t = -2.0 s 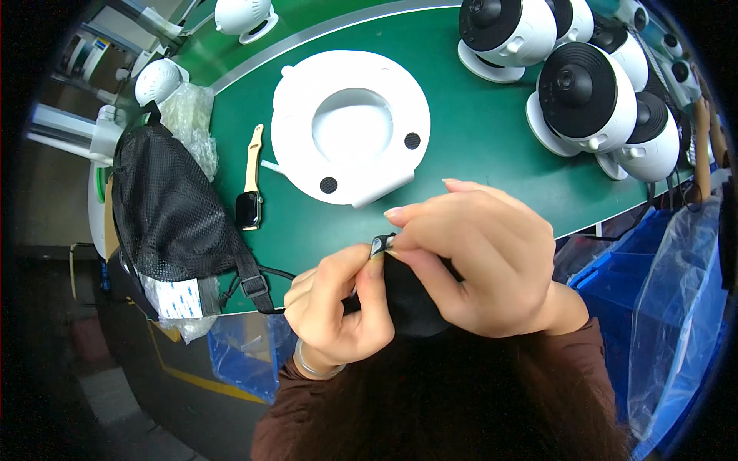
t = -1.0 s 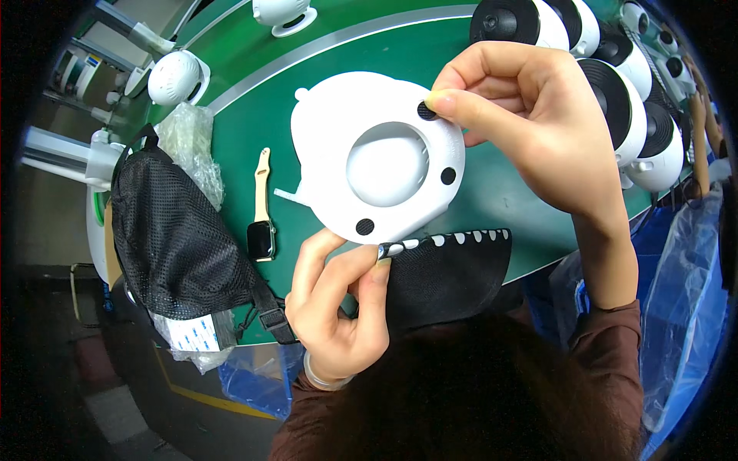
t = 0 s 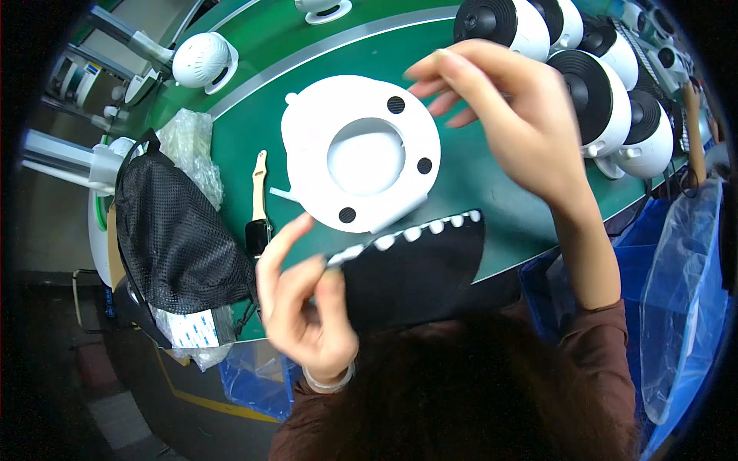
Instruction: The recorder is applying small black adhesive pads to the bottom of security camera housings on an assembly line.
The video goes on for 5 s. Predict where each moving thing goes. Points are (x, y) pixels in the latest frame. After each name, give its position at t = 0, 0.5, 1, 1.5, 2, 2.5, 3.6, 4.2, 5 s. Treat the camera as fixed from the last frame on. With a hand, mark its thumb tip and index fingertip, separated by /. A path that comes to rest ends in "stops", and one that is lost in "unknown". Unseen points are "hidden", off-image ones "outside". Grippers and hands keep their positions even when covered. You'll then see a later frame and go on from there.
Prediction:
black sheet of adhesive pads: (409, 271) (413, 305) (411, 303) (394, 298) (395, 304) (391, 306) (393, 306) (387, 308) (380, 286)
small round black pad: hidden hidden hidden hidden hidden hidden (373, 268) (375, 276) (385, 282)
left hand: (329, 265)/(328, 259) (358, 283)/(358, 273) (353, 275)/(350, 268) (335, 270)/(330, 261) (341, 273)/(338, 265) (336, 272)/(328, 264) (343, 277)/(337, 274) (349, 281)/(338, 277) (328, 261)/(324, 248)
right hand: (443, 76)/(422, 81) (415, 276)/(410, 264) (414, 267)/(412, 255) (405, 253)/(393, 238) (406, 256)/(395, 247) (392, 258)/(385, 246) (395, 270)/(384, 256) (408, 282)/(385, 278) (396, 268)/(402, 255)

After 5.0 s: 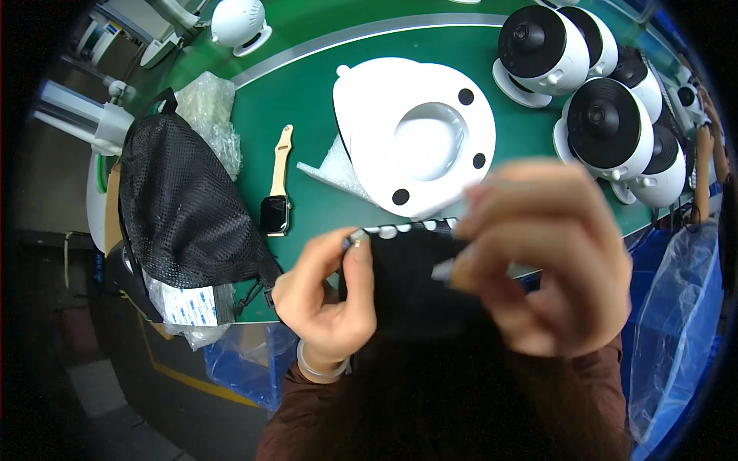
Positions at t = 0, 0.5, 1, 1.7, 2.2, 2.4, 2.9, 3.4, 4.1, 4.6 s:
white round camera housing with black face: (415, 136) (409, 125) (408, 124) (403, 129) (407, 132) (402, 139) (396, 139) (329, 44) (323, 2) outside
white round camera housing with black face: (240, 24) (240, 24) (240, 24) (240, 24) (240, 24) (240, 24) (240, 24) (240, 24) (240, 24) outside
black sheet of adhesive pads: (415, 277) (449, 264) (451, 263) (440, 269) (450, 260) (434, 257) (431, 258) (393, 269) (433, 284) (435, 291)
small round black pad: (466, 97) (466, 97) (466, 97) (466, 97) (466, 97) (466, 97) (369, 13) outside hidden hidden
small round black pad: (443, 271) (388, 135) (388, 132) (377, 140) (371, 137) (371, 137) (371, 137) (254, 44) hidden hidden
left hand: (362, 245)/(362, 230) (392, 221)/(389, 209) (391, 221)/(388, 208) (390, 220)/(387, 208) (382, 220)/(380, 208) (354, 221)/(354, 209) (349, 220)/(348, 211) (314, 246)/(317, 240) (367, 271)/(371, 266) (371, 274)/(374, 266)
right hand: (458, 258)/(474, 244) (418, 119)/(418, 106) (412, 124)/(416, 112) (404, 128)/(412, 116) (400, 101)/(391, 86) (471, 91)/(440, 81) (430, 110)/(445, 126) (290, 18)/outside (375, 19)/(361, 19) outside

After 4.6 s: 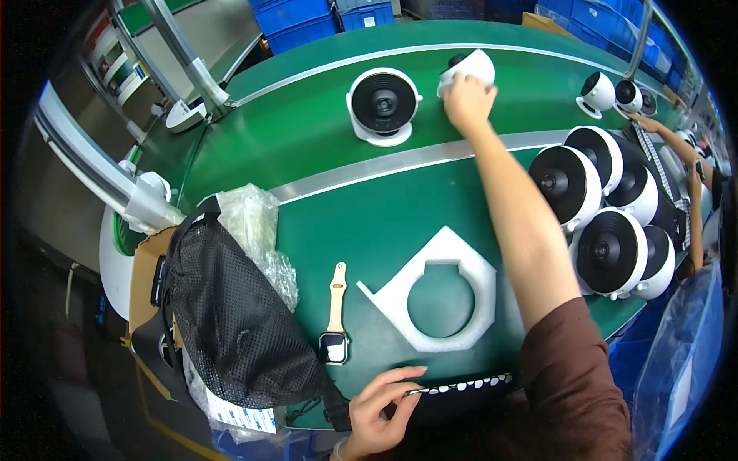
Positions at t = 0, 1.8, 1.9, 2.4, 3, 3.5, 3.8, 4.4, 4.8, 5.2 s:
white round camera housing with black face: (467, 74) (450, 300) (451, 302) (469, 318) (469, 318) (470, 315) (468, 313) (461, 313) stops
black sheet of adhesive pads: (464, 401) (461, 400) (460, 399) (470, 404) (482, 414) (463, 394) (465, 395) (467, 395) (470, 417) (467, 414)
small round black pad: hidden hidden hidden hidden (470, 386) (444, 352) (446, 348) (446, 352) (439, 355) (439, 355)
left hand: (412, 391)/(415, 386) (422, 393)/(419, 384) (423, 389)/(420, 382) (444, 393)/(441, 383) (454, 400)/(457, 393) (440, 375)/(442, 365) (444, 373)/(447, 362) (444, 372)/(444, 362) (434, 411)/(441, 400) (436, 407)/(443, 394)
right hand: (441, 91)/(457, 80) (508, 322)/(522, 299) (489, 301)/(484, 285) (499, 392)/(506, 367) (489, 392)/(493, 389) (470, 353)/(473, 347) (466, 351)/(469, 348) (465, 346)/(483, 322) (483, 395)/(486, 388) (484, 394)/(490, 387)

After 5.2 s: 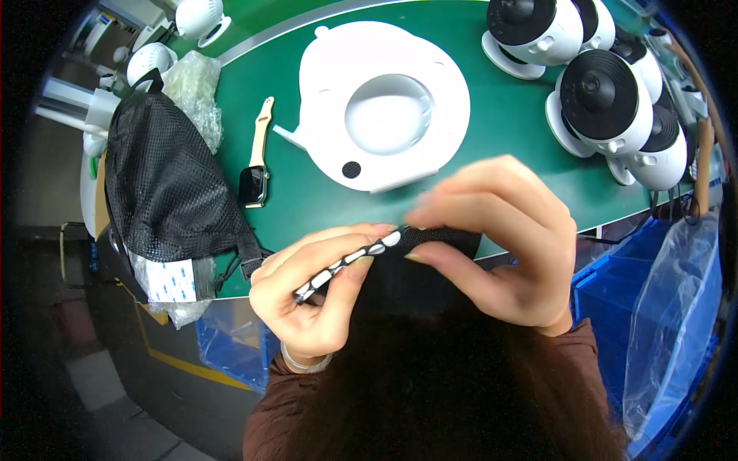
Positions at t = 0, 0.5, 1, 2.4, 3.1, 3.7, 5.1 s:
black sheet of adhesive pads: (401, 271) (403, 274) (402, 272) (411, 237) (388, 271) (406, 268) (403, 239)
small round black pad: hidden hidden (401, 232) (444, 149) stops
small round black pad: hidden hidden hidden hidden hidden (417, 224) (436, 84)
left hand: (359, 257)/(363, 231) (378, 256)/(373, 235) (378, 245)/(366, 233) (377, 219)/(371, 193) (366, 267)/(335, 218) (361, 241)/(366, 226) (365, 222)/(299, 149)
right hand: (429, 242)/(432, 223) (429, 243)/(427, 232) (427, 233)/(428, 225) (457, 146)/(463, 139) (423, 259)/(436, 236) (443, 230)/(446, 216) (449, 85)/(462, 71)

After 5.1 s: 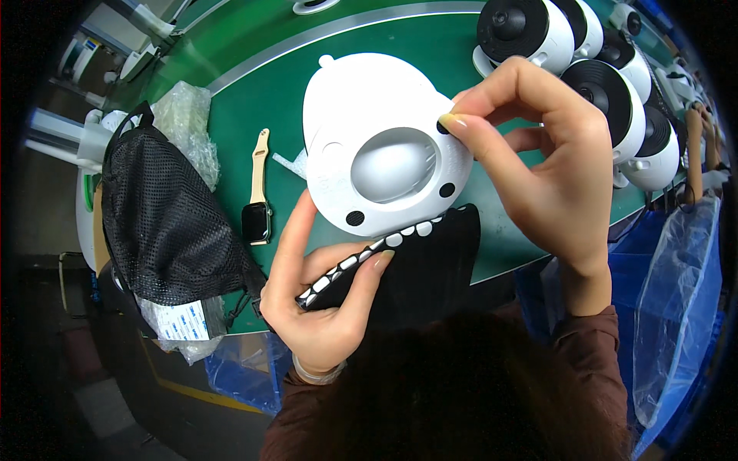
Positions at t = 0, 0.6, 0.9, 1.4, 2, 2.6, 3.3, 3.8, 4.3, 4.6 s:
white round camera housing with black face: (387, 144) (387, 144) (387, 144) (374, 143) (382, 138) (389, 137) (404, 137) (398, 25) outside outside
black sheet of adhesive pads: (415, 271) (396, 283) (404, 292) (405, 280) (411, 279) (410, 282) (415, 283) (391, 280) (390, 299) (397, 306)
small round black pad: (355, 218) (355, 218) (355, 218) (355, 218) (355, 218) (355, 218) (355, 218) (329, 21) hidden hidden
small round black pad: (446, 190) (446, 190) (446, 190) (446, 190) (446, 190) (446, 190) (446, 190) (436, 2) hidden hidden
small round black pad: hidden hidden (441, 245) (348, 158) (350, 147) (353, 146) hidden hidden hidden hidden
left hand: (376, 256)/(306, 190) (344, 283)/(272, 223) (354, 290)/(311, 241) (363, 259)/(310, 192) (383, 255)/(324, 177) (388, 258)/(326, 178) (395, 263)/(343, 185) (373, 275)/(324, 205) (388, 301)/(352, 230) (396, 309)/(369, 240)
right hand: (454, 122)/(466, 106) (470, 243)/(456, 174) (466, 254)/(464, 226) (394, 151)/(392, 139) (379, 134)/(385, 127) (376, 135)/(384, 118) (371, 154)/(372, 115) outside outside outside/(352, 1)

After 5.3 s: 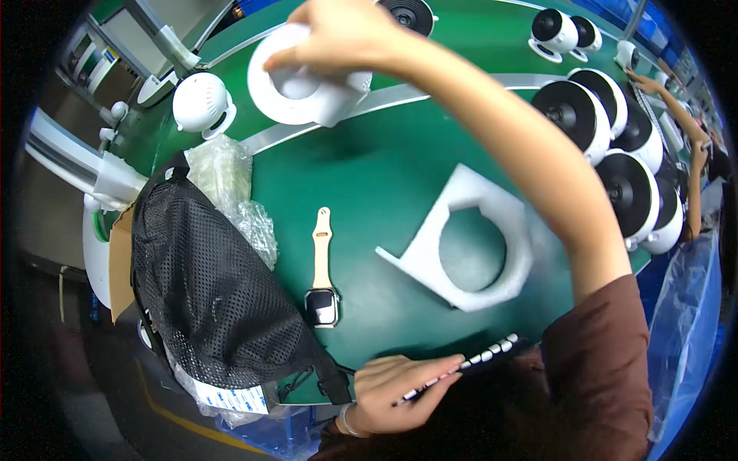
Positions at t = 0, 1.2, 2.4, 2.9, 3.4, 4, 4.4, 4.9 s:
white round camera housing with black face: (307, 76) (508, 263) (489, 250) (489, 250) (489, 250) (495, 246) (504, 250) (500, 240)
black sheet of adhesive pads: (473, 375) (480, 366) (504, 378) (512, 390) (508, 383) (502, 368) (508, 366) (509, 365)
small round black pad: hidden hidden hidden hidden (498, 357) (499, 320) (498, 316) (500, 301)
left hand: (451, 372)/(455, 353) (439, 358)/(436, 344) (481, 368)/(465, 366) (469, 363)/(476, 362) (466, 360)/(476, 351) (464, 342)/(472, 331) (473, 335)/(487, 321) (475, 340)/(489, 325)
right hand: (276, 69)/(293, 40) (523, 236)/(522, 208) (536, 352)/(546, 330) (516, 362)/(524, 349) (513, 347)/(522, 348) (517, 313)/(522, 311) (517, 308)/(522, 308) (521, 287)/(540, 274)

